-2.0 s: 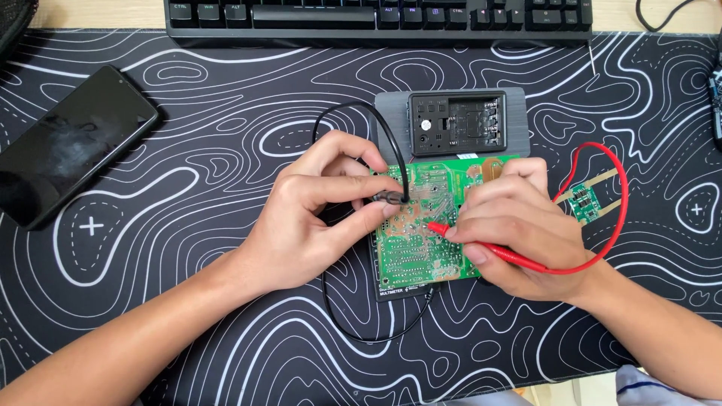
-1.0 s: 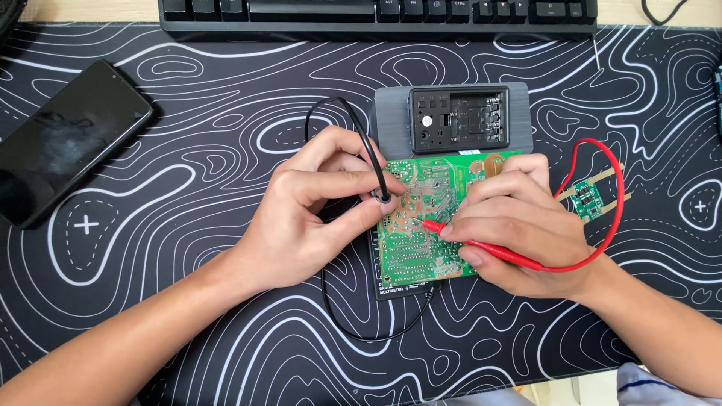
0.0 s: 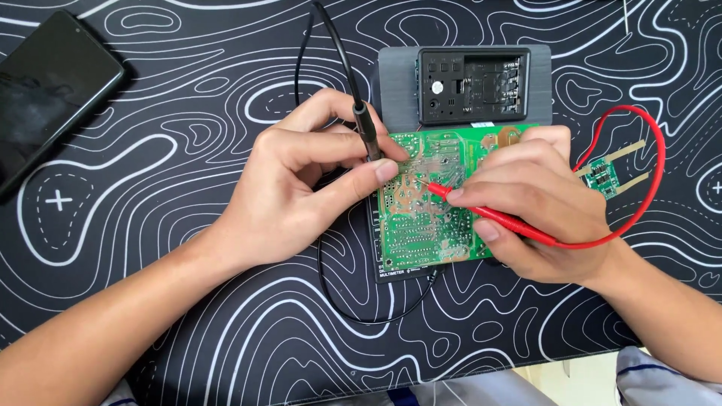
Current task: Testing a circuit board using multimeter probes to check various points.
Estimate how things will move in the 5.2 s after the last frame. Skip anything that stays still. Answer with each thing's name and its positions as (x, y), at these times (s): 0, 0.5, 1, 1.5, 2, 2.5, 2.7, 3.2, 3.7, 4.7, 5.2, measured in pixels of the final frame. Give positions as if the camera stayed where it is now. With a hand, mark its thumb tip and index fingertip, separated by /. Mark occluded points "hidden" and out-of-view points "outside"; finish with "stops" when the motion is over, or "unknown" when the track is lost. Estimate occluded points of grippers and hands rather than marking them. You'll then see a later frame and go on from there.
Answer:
red multimeter probe: (492, 214) (491, 214) (490, 207) (496, 205) (494, 215) (497, 210) (496, 218) (498, 223) (476, 238) (480, 235) (480, 232)
black multimeter probe: (369, 135) (388, 172) (388, 167) (390, 169) (390, 169) (391, 170) (391, 169) (391, 170) (388, 170) (387, 165) (387, 164)
left hand: (391, 169)/(390, 188) (396, 182)/(407, 167) (398, 179)/(410, 162) (400, 180)/(409, 163) (399, 179)/(411, 161) (398, 182)/(410, 161) stops
right hand: (482, 218)/(454, 203) (481, 218)/(456, 201) (478, 212)/(454, 194) (483, 207)/(462, 190) (483, 216)/(458, 202) (484, 210)/(460, 197) (487, 217)/(459, 205) (488, 220)/(460, 210) (474, 251)/(445, 218) (470, 235)/(446, 216) (471, 231)/(447, 217)

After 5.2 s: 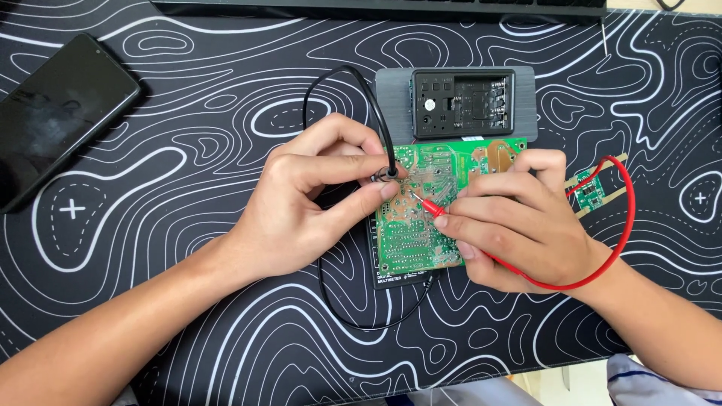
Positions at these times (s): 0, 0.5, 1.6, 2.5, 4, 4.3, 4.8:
red multimeter probe: (472, 239) (480, 233) (502, 216) (510, 205) (482, 211) stops
right hand: (463, 238)/(441, 225) (469, 229)/(450, 220) (493, 212)/(476, 201) (484, 200)/(476, 186) (471, 212)/(447, 199) stops

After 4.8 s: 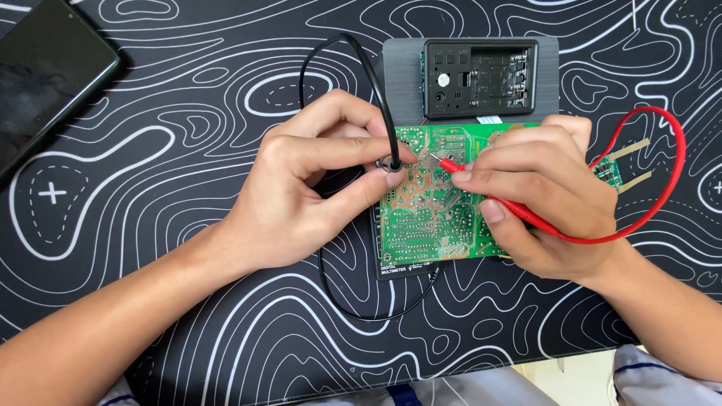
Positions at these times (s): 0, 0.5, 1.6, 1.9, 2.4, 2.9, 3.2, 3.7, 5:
red multimeter probe: (499, 197) (502, 188) (491, 203) (498, 195) (499, 194) (495, 193) (501, 196) (501, 194) (513, 194)
left hand: (400, 173)/(415, 155) (401, 173)/(412, 161) (400, 173)/(406, 172) (401, 173)/(412, 161) (400, 172)/(414, 159) stops
right hand: (488, 198)/(461, 185) (489, 187)/(469, 171) (482, 198)/(454, 188) (486, 189)/(467, 174) (488, 187)/(469, 175) (484, 184)/(467, 173) (490, 190)/(471, 177) (490, 187)/(472, 175) (501, 183)/(482, 173)

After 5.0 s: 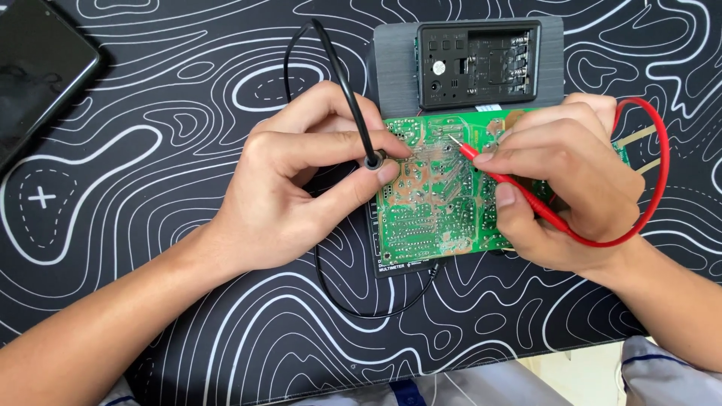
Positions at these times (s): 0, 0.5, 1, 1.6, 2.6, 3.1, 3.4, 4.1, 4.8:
right hand: (502, 176)/(482, 166) (503, 173)/(486, 164) (512, 170)/(494, 164) (510, 172)/(493, 166) (513, 172)/(494, 166) (514, 173)/(495, 166) stops

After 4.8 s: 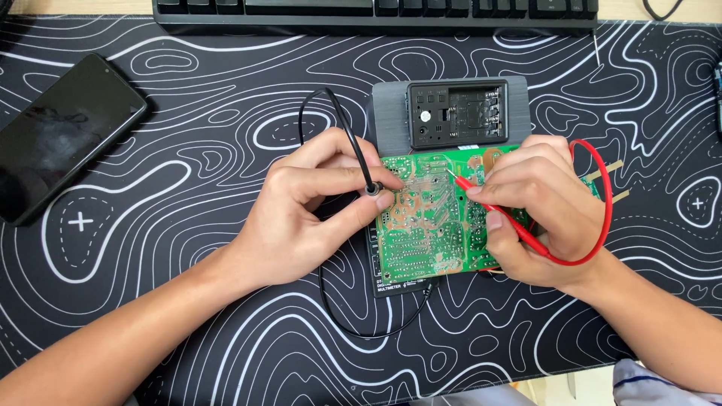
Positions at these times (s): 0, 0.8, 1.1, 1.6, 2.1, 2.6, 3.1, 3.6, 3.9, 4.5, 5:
left hand: (387, 197)/(404, 183) (388, 197)/(405, 185) (388, 196)/(405, 187) (388, 197)/(404, 185) (388, 196)/(404, 187) (388, 197)/(401, 191) (386, 196)/(396, 199) (390, 198)/(405, 187) stops
right hand: (491, 202)/(477, 201) (483, 203)/(475, 196) (474, 206)/(472, 198) (459, 216)/(461, 206) (480, 213)/(473, 204) (481, 212)/(473, 205) (483, 213)/(474, 206) (477, 213)/(469, 206) (473, 215)/(466, 210) (469, 224)/(458, 214) (472, 226)/(459, 214)

